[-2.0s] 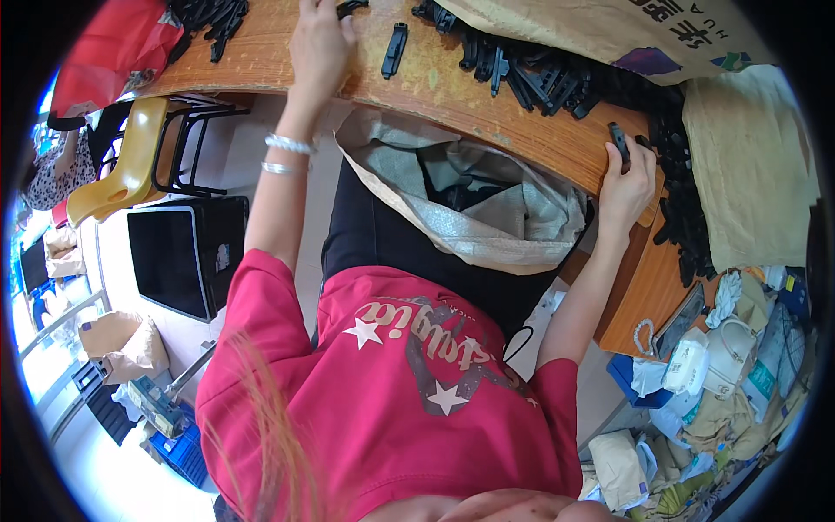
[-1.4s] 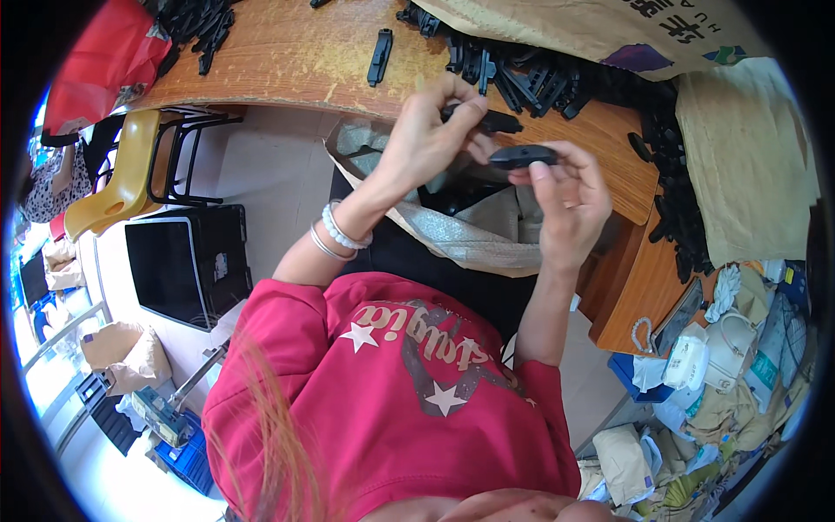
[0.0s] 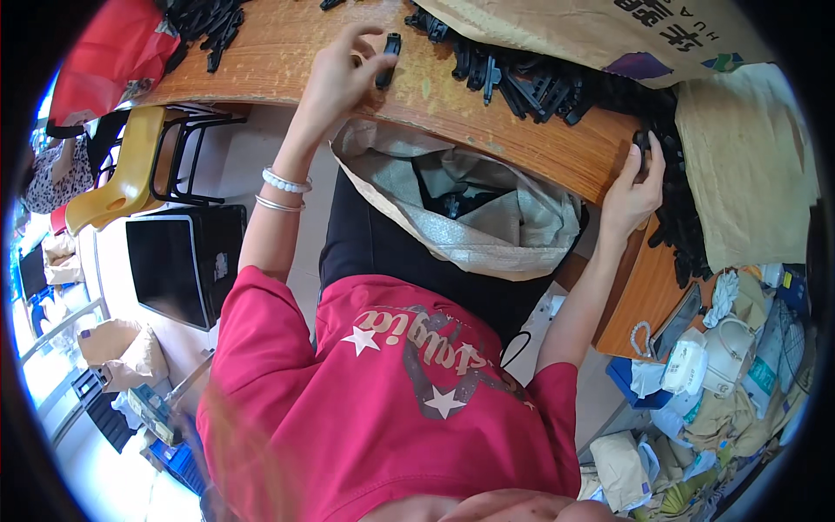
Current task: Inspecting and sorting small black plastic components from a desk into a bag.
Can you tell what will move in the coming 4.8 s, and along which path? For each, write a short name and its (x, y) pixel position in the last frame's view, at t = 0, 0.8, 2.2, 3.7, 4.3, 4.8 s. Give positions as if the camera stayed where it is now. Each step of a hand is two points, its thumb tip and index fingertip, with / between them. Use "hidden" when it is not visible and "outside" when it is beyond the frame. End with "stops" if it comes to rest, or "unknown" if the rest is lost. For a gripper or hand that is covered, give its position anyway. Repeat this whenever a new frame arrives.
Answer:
long black plastic clip: (389, 60) (500, 161) hidden hidden hidden hidden
black oval plastic cap: (641, 146) (504, 180) hidden hidden hidden hidden
left hand: (378, 53)/(379, 40) (504, 149)/(509, 149) (548, 207)/(557, 184) (622, 181)/(645, 168) (609, 209)/(644, 177) (509, 101)/(531, 84)
right hand: (633, 145)/(641, 135) (520, 190)/(517, 175) (629, 128)/(635, 119) (642, 169)/(649, 156) (651, 298)/(668, 297) (623, 203)/(624, 196)

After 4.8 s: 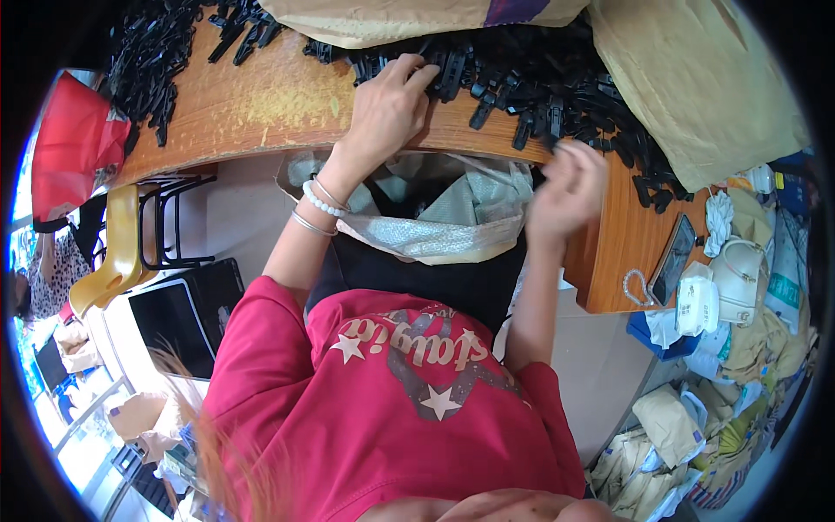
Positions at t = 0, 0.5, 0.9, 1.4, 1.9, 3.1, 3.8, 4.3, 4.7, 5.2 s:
long black plastic clip: hidden (404, 81) (423, 134) (444, 150) (388, 148) hidden hidden hidden hidden hidden
black oval plastic cap: (481, 112) (472, 111) (440, 161) (444, 165) (391, 157) hidden hidden hidden hidden hidden
long black plastic clip: hidden hidden (413, 91) (413, 91) (413, 91) (431, 133) (435, 145) (411, 183) hidden hidden
black oval plastic cap: hidden hidden hidden hidden (508, 129) (455, 151) (442, 160) (416, 189) hidden hidden
long black plastic clip: hidden hidden (379, 78) (379, 78) (379, 78) (379, 78) (379, 78) (379, 78) (400, 100) (436, 131)
black oval plastic cap: hidden hidden hidden hidden hidden hidden hidden (526, 158) (521, 149) (448, 161)
left hand: (422, 92)/(435, 68) (385, 70)/(388, 59) (412, 140)/(433, 136) (439, 184)/(443, 149) (398, 100)/(397, 126) (429, 137)/(436, 135) (432, 176)/(439, 141) (422, 191)/(414, 169) (395, 104)/(409, 89) (437, 140)/(452, 128)
right hand: (566, 154)/(565, 147) (464, 117)/(476, 102) (460, 165)/(463, 144) (453, 173)/(461, 145) (489, 124)/(504, 117) (453, 155)/(455, 142) (448, 163)/(468, 127) (498, 148)/(519, 144) (517, 145)/(529, 138) (466, 163)/(465, 145)

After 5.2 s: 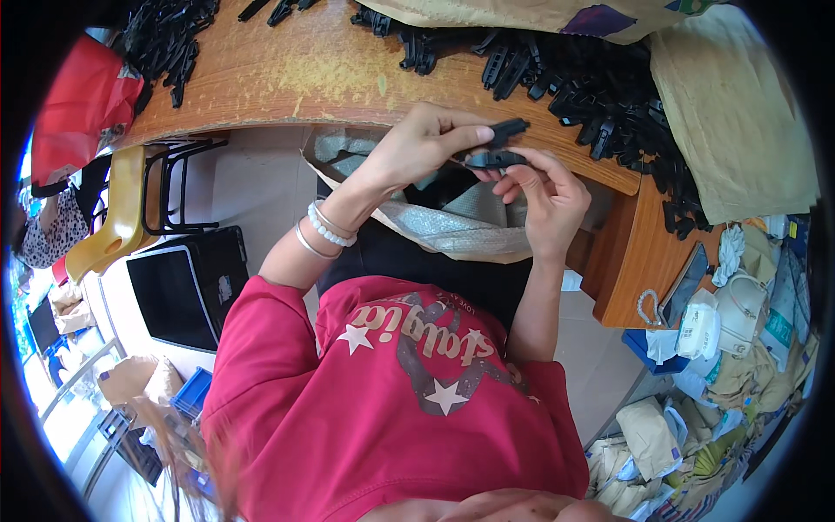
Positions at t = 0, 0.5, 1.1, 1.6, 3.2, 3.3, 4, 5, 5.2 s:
long black plastic clip: hidden hidden hidden (509, 75) (488, 149) (481, 152) hidden hidden hidden
black oval plastic cap: hidden hidden hidden (589, 125) (486, 161) (480, 163) hidden hidden hidden
long black plastic clip: hidden hidden hidden hidden (484, 87) (484, 87) (488, 105) (508, 128) (506, 131)
black oval plastic cap: hidden hidden hidden hidden hidden hidden (550, 106) (501, 143) (500, 141)
left hand: (489, 137)/(502, 125) (491, 174)/(502, 139) (491, 171)/(505, 139) (498, 60)/(482, 81) (484, 184)/(485, 149) (479, 189)/(477, 154) (477, 104)/(482, 90) (490, 157)/(508, 121) (483, 159)/(507, 121)
right hand: (514, 165)/(515, 146) (511, 158)/(526, 144) (507, 161)/(522, 138) (582, 123)/(587, 100) (507, 154)/(510, 139) (504, 155)/(503, 143) (544, 102)/(564, 97) (511, 145)/(530, 123) (508, 145)/(527, 119)

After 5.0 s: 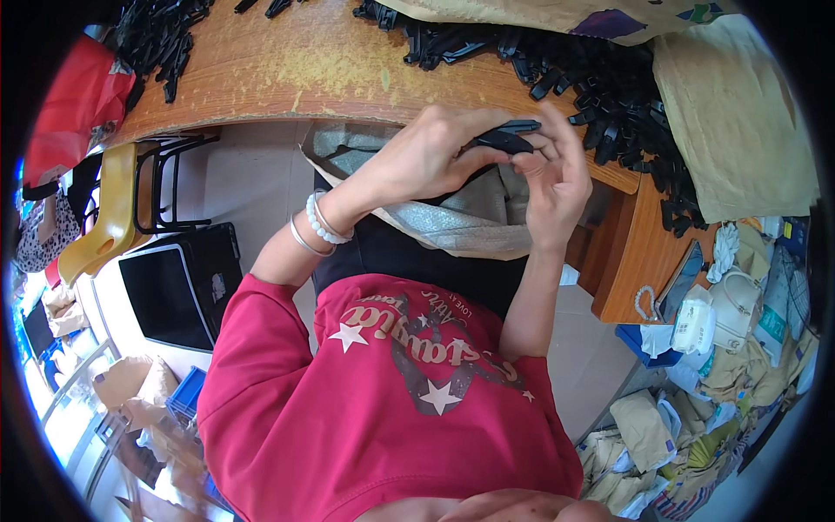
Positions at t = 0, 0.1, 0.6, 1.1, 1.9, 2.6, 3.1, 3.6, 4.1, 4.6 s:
long black plastic clip: (513, 127) (511, 130) (456, 103) hidden hidden hidden hidden hidden hidden hidden
black oval plastic cap: (506, 142) (504, 139) (458, 113) hidden hidden hidden hidden hidden hidden hidden
long black plastic clip: hidden hidden hidden (487, 61) (505, 123) hidden hidden hidden hidden hidden
black oval plastic cap: hidden hidden (535, 90) (535, 107) (502, 136) hidden hidden hidden hidden hidden
long black plastic clip: hidden hidden hidden hidden hidden hidden hidden (480, 89) (478, 97) (490, 108)
black oval plastic cap: hidden hidden hidden hidden hidden hidden (527, 94) (519, 113) (503, 121) (501, 127)
left hand: (495, 156)/(513, 119) (487, 157)/(512, 119) (500, 54)/(477, 82) (486, 83)/(478, 67) (492, 151)/(493, 124) (501, 64)/(526, 46) (504, 59)/(491, 44) (476, 93)/(469, 81) (503, 60)/(497, 91) (502, 130)/(504, 94)
right hand: (517, 144)/(534, 123) (513, 144)/(531, 118) (553, 98)/(545, 78) (532, 117)/(537, 102) (510, 145)/(520, 111) (568, 83)/(563, 70) (517, 101)/(536, 87) (519, 108)/(526, 97) (508, 124)/(516, 97) (503, 140)/(509, 120)

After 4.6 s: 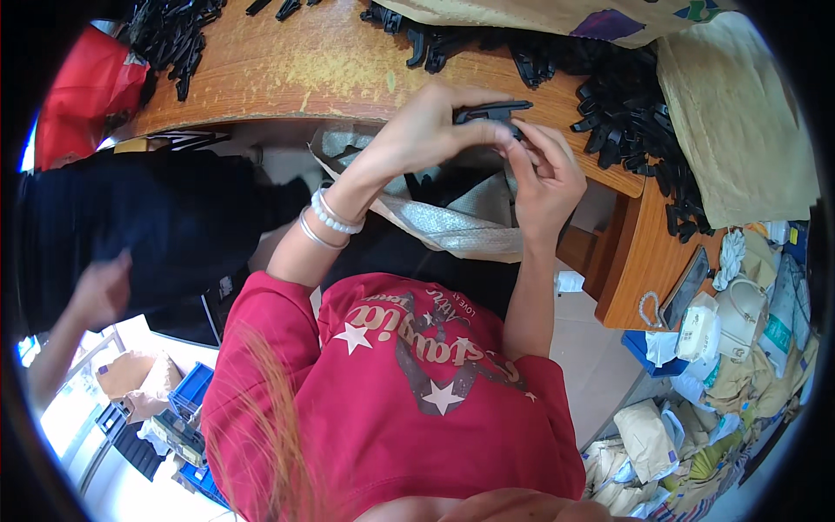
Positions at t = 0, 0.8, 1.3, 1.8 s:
long black plastic clip: (494, 110) (505, 135) (486, 128) hidden
black oval plastic cap: (506, 129) (501, 149) (488, 133) hidden
black oval plastic cap: hidden hidden (612, 146) (569, 118)
left hand: (506, 131)/(509, 97) (492, 164)/(500, 129) (497, 83)/(492, 124) (524, 88)/(514, 74)
right hand: (508, 142)/(514, 122) (505, 161)/(524, 126) (601, 160)/(618, 151) (561, 121)/(579, 107)

